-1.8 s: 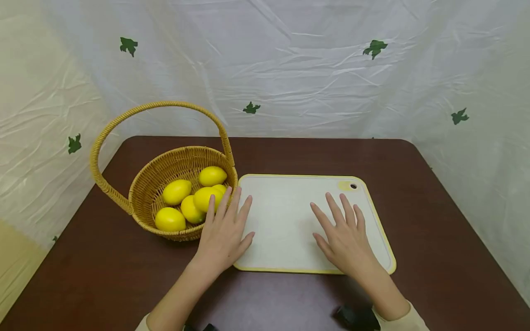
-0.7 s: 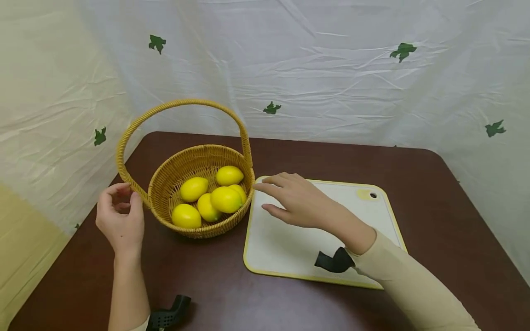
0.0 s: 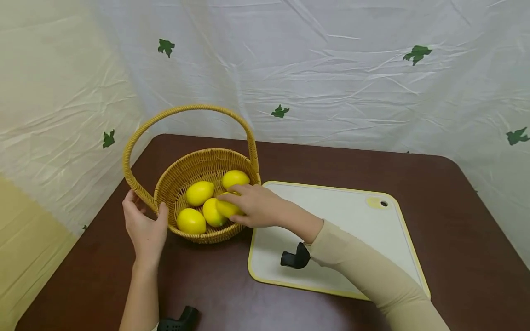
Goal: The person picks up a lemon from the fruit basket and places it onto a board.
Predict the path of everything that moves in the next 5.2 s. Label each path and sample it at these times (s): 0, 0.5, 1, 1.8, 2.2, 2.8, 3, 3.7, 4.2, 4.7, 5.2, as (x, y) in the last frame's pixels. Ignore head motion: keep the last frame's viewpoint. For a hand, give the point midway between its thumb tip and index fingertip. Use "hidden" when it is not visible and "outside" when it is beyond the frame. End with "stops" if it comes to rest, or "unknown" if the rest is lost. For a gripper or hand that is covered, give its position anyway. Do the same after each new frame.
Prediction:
yellow lemon: (229, 205) (229, 204) (229, 205) (277, 187) (347, 185) (372, 203) (373, 212) stops
left hand: (162, 194) (168, 201) (168, 204) (170, 209) stops
right hand: (234, 208) (232, 207) (232, 207) (279, 188) (347, 185) (374, 201) (376, 205) (377, 206) (377, 205) (375, 204) (369, 200)

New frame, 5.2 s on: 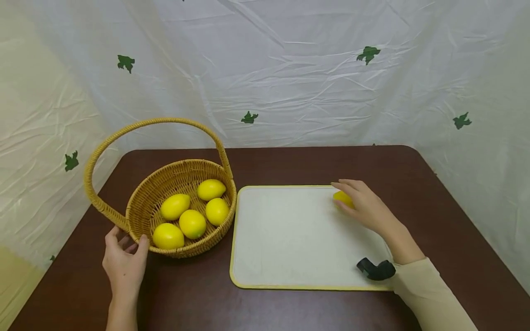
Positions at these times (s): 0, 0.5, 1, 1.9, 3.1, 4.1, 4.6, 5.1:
yellow lemon: (176, 206) (176, 206) (176, 206) (173, 207) (177, 206) (207, 175) (275, 173) (314, 184)
right hand: (341, 193) (292, 180) (221, 184) (167, 206) (182, 209) (212, 180) (278, 180) (316, 189)

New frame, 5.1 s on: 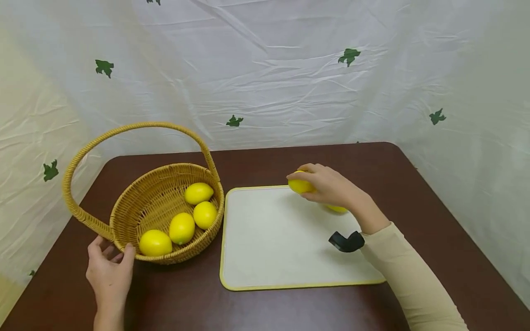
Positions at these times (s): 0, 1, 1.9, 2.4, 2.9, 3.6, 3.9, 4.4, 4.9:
yellow lemon: (302, 182) (305, 197) stops
right hand: (304, 187) (306, 199) (302, 198) (301, 197) (299, 195) (262, 183) (229, 181) (184, 185) (178, 188)

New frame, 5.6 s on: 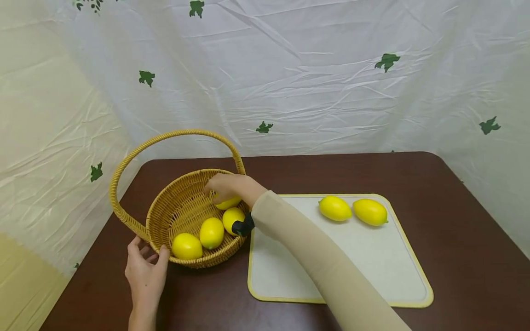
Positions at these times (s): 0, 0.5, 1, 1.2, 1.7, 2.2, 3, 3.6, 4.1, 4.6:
yellow lemon: (228, 199) (226, 200) (225, 199) (224, 198) (214, 195) (216, 188) (259, 187) (289, 198) (293, 204) (294, 207)
right hand: (220, 199) (227, 203) (227, 203) (224, 201) (215, 200) (217, 193) (262, 193) (290, 202) (295, 206) (295, 208)

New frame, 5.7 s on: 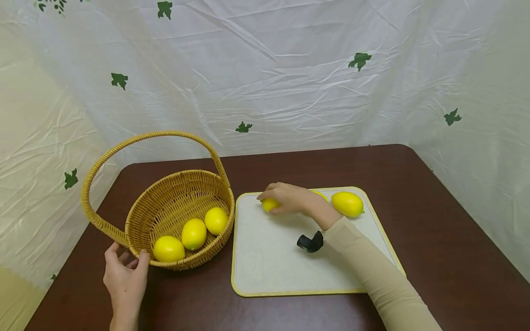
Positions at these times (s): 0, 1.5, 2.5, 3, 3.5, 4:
right hand: (273, 205) (273, 205) (236, 198) (193, 206) (170, 223) (172, 234)

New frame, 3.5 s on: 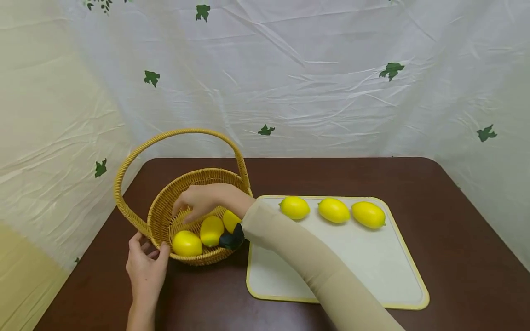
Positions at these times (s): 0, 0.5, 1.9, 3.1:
yellow lemon: (186, 245) (186, 245) (186, 246) (187, 223)
right hand: (190, 219) (191, 230) (184, 249) (189, 227)

